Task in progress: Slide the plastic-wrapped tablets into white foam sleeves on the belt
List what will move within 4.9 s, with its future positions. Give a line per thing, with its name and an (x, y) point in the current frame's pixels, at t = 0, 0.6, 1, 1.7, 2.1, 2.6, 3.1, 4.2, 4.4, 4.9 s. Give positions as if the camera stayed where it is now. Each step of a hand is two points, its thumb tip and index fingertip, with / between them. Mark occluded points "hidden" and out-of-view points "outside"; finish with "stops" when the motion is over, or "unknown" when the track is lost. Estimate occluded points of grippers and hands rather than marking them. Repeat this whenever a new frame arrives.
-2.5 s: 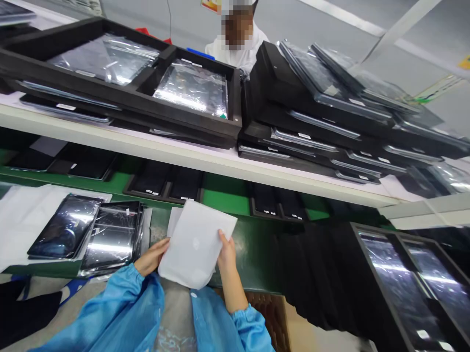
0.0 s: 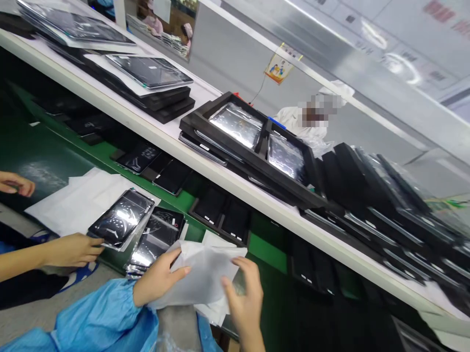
white foam sleeve: (202, 277) (203, 307) (216, 282) (209, 306) (203, 296) (194, 294) (191, 284) (259, 287) (266, 287) (239, 285)
plastic-wrapped silver tablet: hidden hidden hidden (180, 304) (182, 288) (185, 266) (186, 248) (157, 235) (132, 216) (139, 222)
left hand: (191, 267)/(193, 253) (207, 288)/(211, 280) (207, 288)/(211, 267) (212, 273)/(210, 274) (207, 263)/(210, 251) (195, 262)/(206, 267) (190, 244)/(194, 236) (135, 215)/(133, 215) (110, 210)/(110, 206) (120, 229)/(121, 227)
right hand: (226, 273)/(233, 260) (207, 269)/(206, 271) (234, 268)/(232, 276) (227, 269)/(227, 276) (220, 263)/(221, 272) (209, 256)/(212, 267) (205, 250)/(209, 261) unknown

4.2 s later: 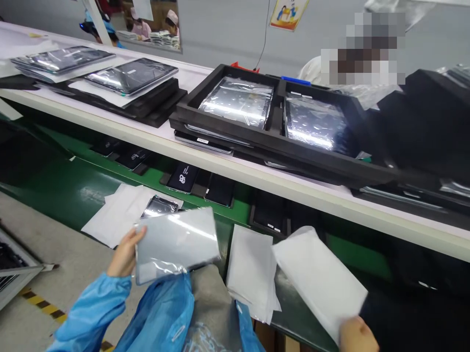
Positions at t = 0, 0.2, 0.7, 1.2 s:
white foam sleeve: (311, 287) (322, 286) (286, 283) (287, 284)
plastic-wrapped silver tablet: (177, 244) (154, 227) (165, 229) (133, 218)
left hand: (151, 229)/(151, 227) (132, 226)/(132, 222) (149, 239)/(151, 236) (111, 228)/(110, 225)

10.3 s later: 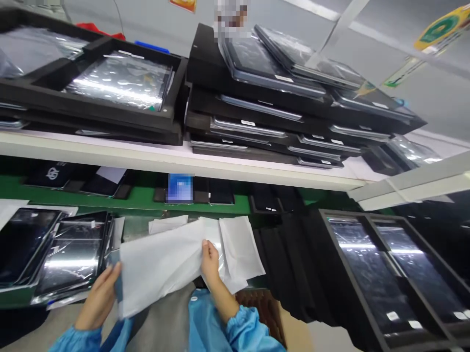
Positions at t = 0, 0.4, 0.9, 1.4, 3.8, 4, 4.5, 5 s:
white foam sleeve: (163, 264) (248, 264) (243, 329) (255, 311) (245, 242) stops
plastic-wrapped silver tablet: (115, 274) (172, 276) (224, 237) (219, 250) outside stops
white foam sleeve: (167, 225) (167, 225) (167, 225) (167, 225) (140, 267) (135, 274) (185, 237) hidden
plastic-wrapped silver tablet: hidden hidden hidden hidden hidden hidden (92, 261) (154, 250)
left hand: (123, 265)/(122, 261) (112, 251)/(116, 247) (183, 242)/(183, 234) (205, 276)/(206, 281) (123, 260)/(132, 248) (125, 258)/(132, 250) (55, 267)/(62, 260) unknown
right hand: (204, 241)/(202, 251) (283, 277)/(277, 278) outside (295, 330)/(288, 326) (184, 254)/(181, 259) (186, 258)/(190, 278) (215, 242)/(212, 241) unknown

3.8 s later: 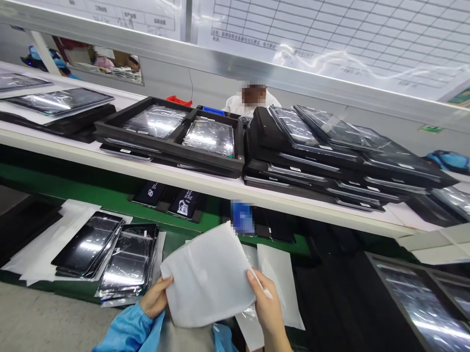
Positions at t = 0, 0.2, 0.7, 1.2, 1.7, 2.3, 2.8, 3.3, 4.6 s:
white foam sleeve: (209, 277) (210, 280) (231, 261) hidden hidden (293, 286) stops
plastic-wrapped silver tablet: hidden hidden (162, 267) (221, 271) (275, 274) (262, 280) (265, 305) stops
white foam sleeve: hidden hidden (199, 286) (199, 286) (199, 286) (199, 286) (200, 276) (192, 285) (232, 277)
left hand: (176, 273)/(179, 264) (178, 271)/(181, 265) (131, 266)/(136, 261) unknown
right hand: (248, 271)/(239, 278) (249, 275)/(249, 297) (254, 274)/(249, 273) unknown

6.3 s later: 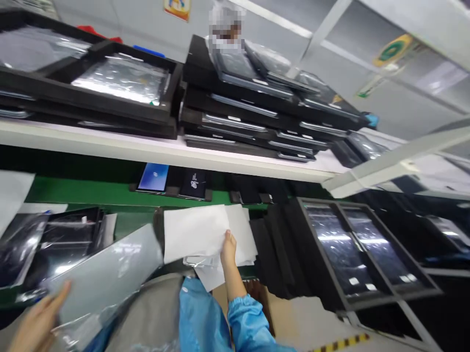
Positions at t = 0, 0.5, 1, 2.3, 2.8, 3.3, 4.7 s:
white foam sleeve: (195, 233) (231, 231) (237, 228) (235, 229) (235, 229) (235, 229) hidden
plastic-wrapped silver tablet: hidden hidden (176, 240) (199, 242) (167, 246) (104, 257) (33, 224)
right hand: (229, 230)/(223, 231) (234, 241)/(232, 244) (245, 247)/(239, 246) (208, 257)/(207, 258) (177, 271)/(179, 260) (133, 271)/(111, 266) outside

